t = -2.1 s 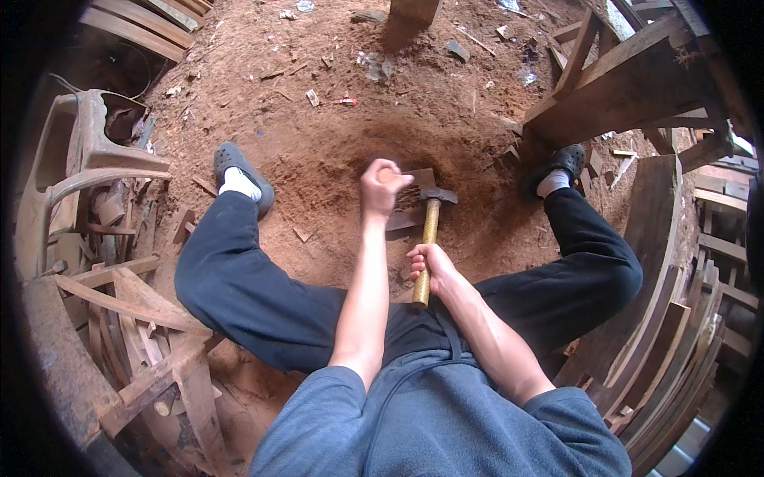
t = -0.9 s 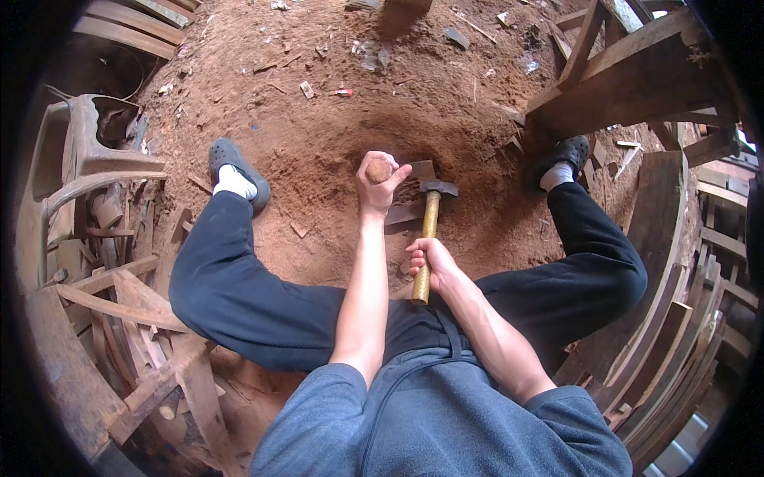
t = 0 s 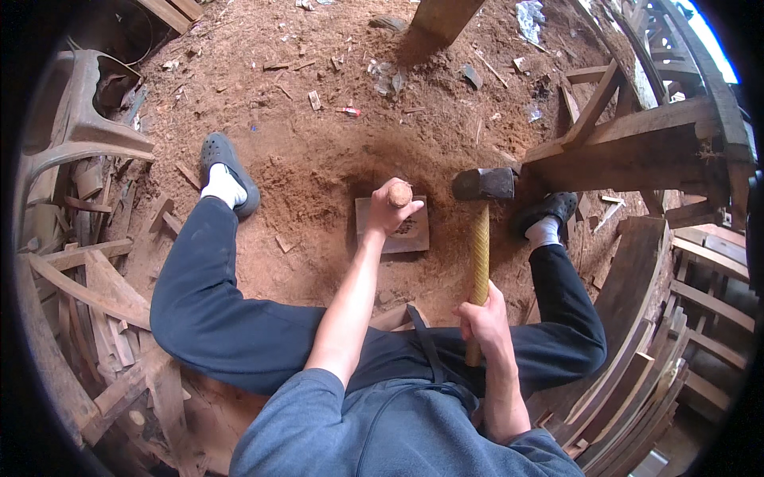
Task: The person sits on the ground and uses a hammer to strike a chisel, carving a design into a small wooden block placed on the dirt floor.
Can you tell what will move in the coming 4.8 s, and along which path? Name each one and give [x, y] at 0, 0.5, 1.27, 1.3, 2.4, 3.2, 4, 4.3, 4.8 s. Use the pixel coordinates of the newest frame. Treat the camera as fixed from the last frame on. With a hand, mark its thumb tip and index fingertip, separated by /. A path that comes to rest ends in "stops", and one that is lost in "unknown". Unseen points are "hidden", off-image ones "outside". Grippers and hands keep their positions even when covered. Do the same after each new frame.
hammer with yellow handle: [480, 238] [438, 246] [489, 244] [444, 238] [612, 298] [447, 237] [426, 275] stops
wooden-handled chisel: [400, 196] [404, 203] [413, 206] [411, 204] [414, 206] [405, 206] stops
right hand: [458, 308]/[466, 292] [431, 295]/[442, 284] [469, 285]/[475, 280] [453, 284]/[454, 274] [514, 264]/[524, 272] [447, 283]/[448, 273] [412, 308]/[423, 306] [407, 308]/[417, 305] [407, 307]/[416, 305]

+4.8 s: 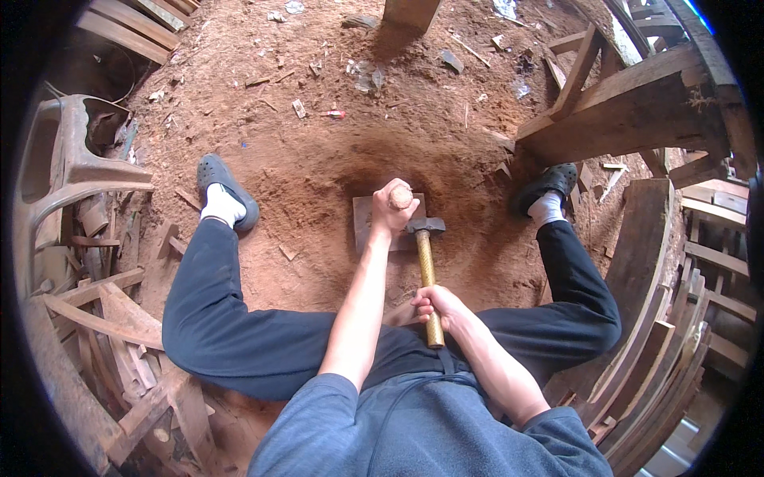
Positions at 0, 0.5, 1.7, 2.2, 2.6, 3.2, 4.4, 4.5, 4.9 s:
wooden-handled chisel: [400, 199] [405, 202] [386, 196] [384, 201] [376, 199] [383, 197] [396, 203] [360, 192] [426, 211]
left hand: [417, 198]/[407, 194] [419, 192]/[408, 191] [408, 194]/[394, 190] [404, 191]/[390, 191] [398, 199]/[388, 198] [403, 198]/[393, 195] [414, 201]/[404, 198] [386, 185]/[376, 185] [448, 214]/[438, 204]
right hand: [414, 300]/[423, 296] [413, 300]/[424, 297] [405, 290]/[413, 289] [401, 292]/[406, 292] [397, 294]/[405, 296] [395, 297]/[403, 297] [398, 289]/[400, 291] [397, 288]/[398, 290] [399, 291]/[403, 294]

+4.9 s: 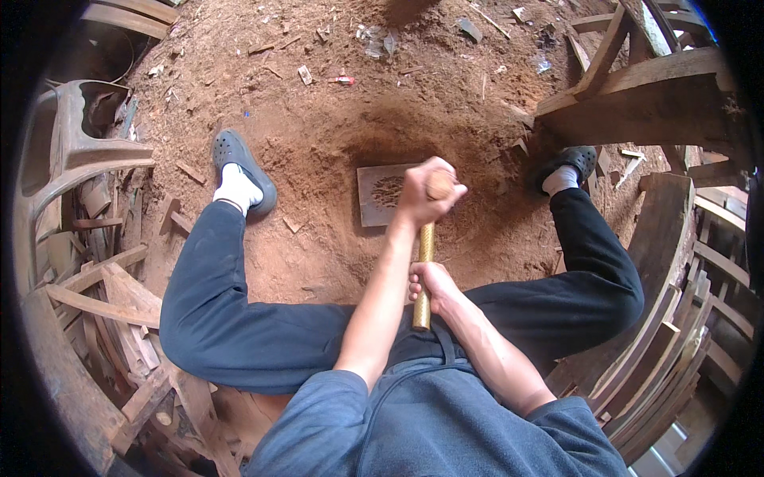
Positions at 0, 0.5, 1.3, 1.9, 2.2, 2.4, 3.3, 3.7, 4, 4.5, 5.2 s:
hammer with yellow handle: [426, 247] [426, 241] [428, 240] [443, 239] [484, 215] [449, 223] [453, 231] [680, 250] [451, 212] [454, 221] [477, 198]
wooden-handled chisel: [439, 186] [361, 193] [369, 192] [397, 185] [405, 184] [403, 186] [401, 187] [404, 183] [408, 182] stops
left hand: [463, 191]/[452, 179] [389, 186]/[377, 187] [398, 191]/[383, 187] [422, 192]/[405, 184] [426, 191]/[409, 181] [422, 190]/[409, 176] [415, 184]/[404, 178] [415, 184]/[408, 177] stops
right hand: [407, 269]/[411, 272] [408, 268]/[406, 270] [408, 266]/[414, 270] [431, 266]/[436, 263] [471, 284]/[478, 268] [463, 279]/[470, 262] [443, 288]/[457, 280] [547, 278]/[577, 276] [458, 258]/[458, 249] [468, 264]/[471, 258] [483, 262]/[482, 250]

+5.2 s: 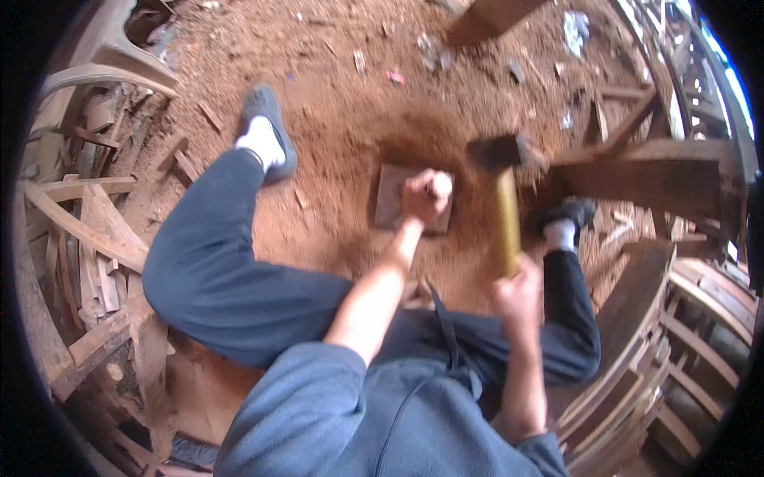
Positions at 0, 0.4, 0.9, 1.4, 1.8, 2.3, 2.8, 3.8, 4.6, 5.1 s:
hammer with yellow handle: [507, 215] [596, 277] [503, 235] [453, 256] [442, 253] [441, 261] [433, 257] stops
wooden-handled chisel: [438, 187] [440, 188] [448, 186] [446, 179] [448, 178] [455, 184] [435, 174] [439, 182] [442, 186] [446, 184]
left hand: [444, 189]/[440, 182] [448, 187]/[443, 180] [451, 191]/[447, 178] [459, 191]/[448, 176] [462, 176]/[452, 174] [457, 177]/[456, 176] [445, 189]/[442, 178] [450, 185]/[445, 178] [456, 196]/[447, 186] [453, 191]/[450, 184]
right hand: [500, 273]/[501, 262] [525, 261]/[536, 259] [472, 298]/[483, 290] [437, 290]/[444, 284] [426, 286]/[435, 285] [424, 288]/[431, 284] [419, 293]/[424, 290] [420, 290]/[427, 287] [419, 291]/[424, 289] [413, 297]/[416, 296]

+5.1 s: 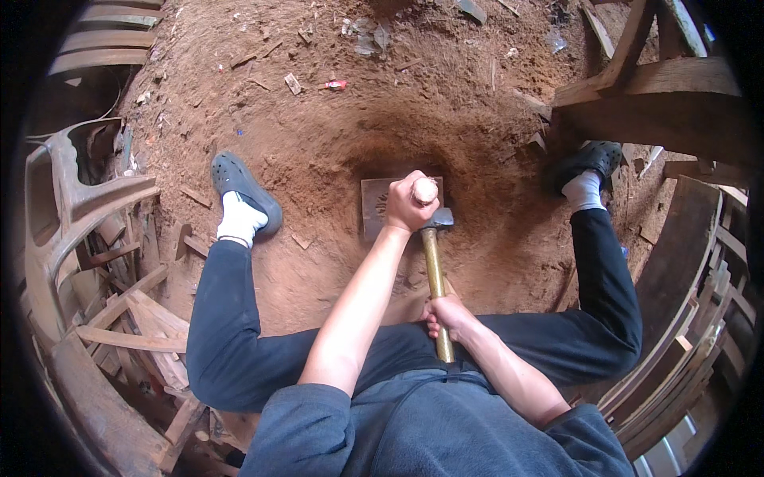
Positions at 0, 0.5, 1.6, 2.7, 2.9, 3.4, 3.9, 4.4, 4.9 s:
hammer with yellow handle: [433, 265] [431, 258] [455, 241] [452, 248] [437, 244] [442, 243] [438, 247] [441, 243] [435, 254]
wooden-handled chisel: [424, 191] [419, 152] [418, 207] [415, 223] [404, 177] [420, 182] [419, 187] [416, 186] [441, 205]
left hand: [434, 195]/[428, 189] [430, 160]/[424, 151] [425, 214]/[421, 203] [423, 226]/[419, 217] [412, 188]/[408, 181] [427, 205]/[426, 196] [427, 204]/[426, 195] [425, 207]/[426, 195] [437, 220]/[439, 209]
right hand: [424, 313]/[427, 311] [426, 307]/[427, 309] [438, 239]/[435, 236] [435, 246]/[431, 242] [430, 257]/[431, 222] [434, 249]/[429, 229] [430, 254]/[426, 232] [434, 256]/[437, 218] [426, 271]/[431, 229]

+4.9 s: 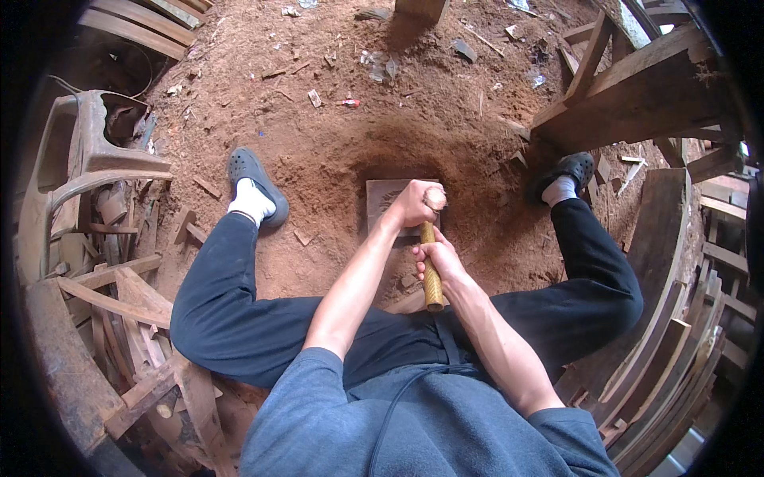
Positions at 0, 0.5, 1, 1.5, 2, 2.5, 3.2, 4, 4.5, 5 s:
hammer with yellow handle: [429, 244] [429, 232] [428, 232] [429, 235] [475, 220] [439, 224] [681, 226] [646, 250] [691, 235] [713, 233]
wooden-handled chisel: [434, 199] [350, 155] [362, 179] [371, 180] [406, 176] [401, 182] [403, 166] [415, 173] stops
left hand: [431, 214]/[433, 203] [376, 156]/[364, 149] [390, 174]/[378, 172] [396, 179]/[386, 175] [423, 178]/[410, 170] [418, 189]/[414, 176] [415, 171]/[405, 159] [423, 177]/[416, 170] [426, 182]/[417, 173] [426, 183]/[417, 174]
right hand: [420, 256]/[426, 224] [422, 251]/[434, 222] [420, 251]/[435, 222] [416, 246]/[411, 246] [461, 280]/[470, 268] [446, 272]/[451, 258] [576, 261]/[603, 256] [511, 231]/[527, 235] [554, 233]/[574, 239] [560, 250]/[588, 249]

